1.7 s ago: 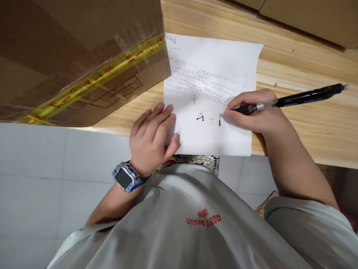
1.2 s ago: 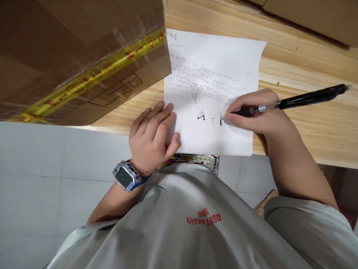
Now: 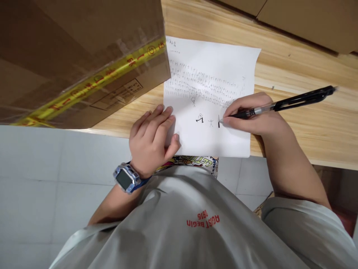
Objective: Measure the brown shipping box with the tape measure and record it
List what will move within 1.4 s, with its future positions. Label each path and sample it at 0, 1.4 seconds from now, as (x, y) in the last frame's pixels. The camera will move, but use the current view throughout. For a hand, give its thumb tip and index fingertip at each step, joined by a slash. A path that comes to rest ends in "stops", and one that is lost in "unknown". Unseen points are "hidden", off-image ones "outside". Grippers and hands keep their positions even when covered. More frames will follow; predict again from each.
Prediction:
right hand: (221, 122)/(226, 123) (223, 115)/(227, 118)

